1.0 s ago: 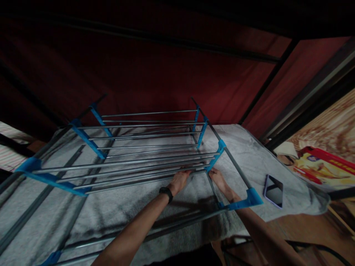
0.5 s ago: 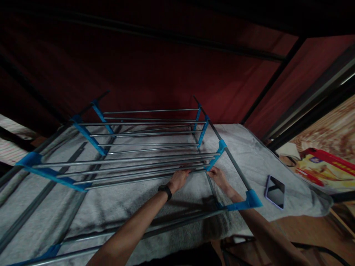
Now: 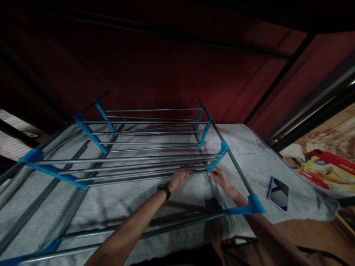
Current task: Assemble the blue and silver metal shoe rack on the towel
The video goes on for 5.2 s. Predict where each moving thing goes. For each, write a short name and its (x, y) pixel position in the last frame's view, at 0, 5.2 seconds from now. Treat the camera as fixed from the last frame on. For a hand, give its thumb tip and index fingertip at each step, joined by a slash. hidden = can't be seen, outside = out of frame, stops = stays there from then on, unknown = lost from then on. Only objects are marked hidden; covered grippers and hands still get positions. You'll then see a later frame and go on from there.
left hand: (187, 176)/(192, 173) (140, 174)/(148, 158)
right hand: (208, 174)/(208, 173) (225, 148)/(221, 150)

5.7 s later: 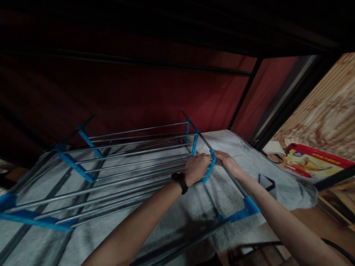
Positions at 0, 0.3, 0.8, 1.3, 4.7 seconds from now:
blue and silver metal shoe rack: (141, 177) (141, 178) (141, 177) (141, 177) (149, 181)
left hand: (211, 163)/(211, 165) (211, 162)/(210, 165) (211, 162)/(210, 165) (210, 163)/(209, 163) (61, 236)/(64, 231)
right hand: (213, 154)/(213, 158) (213, 153)/(211, 156) (212, 155)/(212, 157) (212, 155)/(211, 157) (163, 228)/(159, 222)

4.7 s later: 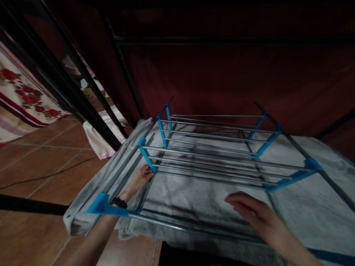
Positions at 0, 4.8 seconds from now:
blue and silver metal shoe rack: (208, 161) (216, 162)
left hand: (153, 174)/(153, 171) (165, 175)/(164, 173)

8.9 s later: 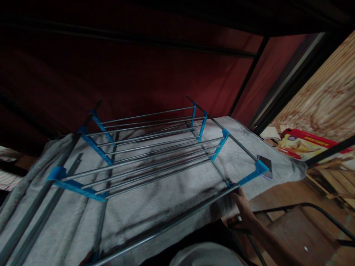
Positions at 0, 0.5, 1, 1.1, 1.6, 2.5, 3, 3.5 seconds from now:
right hand: (232, 195)/(229, 186) (251, 189)/(247, 188) (225, 132)/(222, 130) (223, 133)/(220, 131) (221, 132)/(220, 133) stops

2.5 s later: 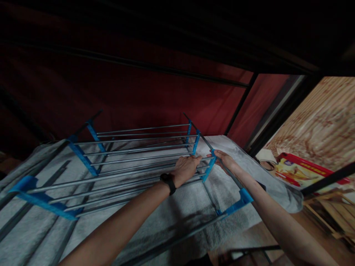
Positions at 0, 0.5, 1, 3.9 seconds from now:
left hand: (193, 164)/(202, 160) (193, 165)/(202, 160) (191, 165)/(200, 161) (27, 186)/(40, 184)
right hand: (212, 151)/(211, 153) (212, 152)/(209, 152) (211, 152)/(209, 154) (122, 182)/(126, 179)

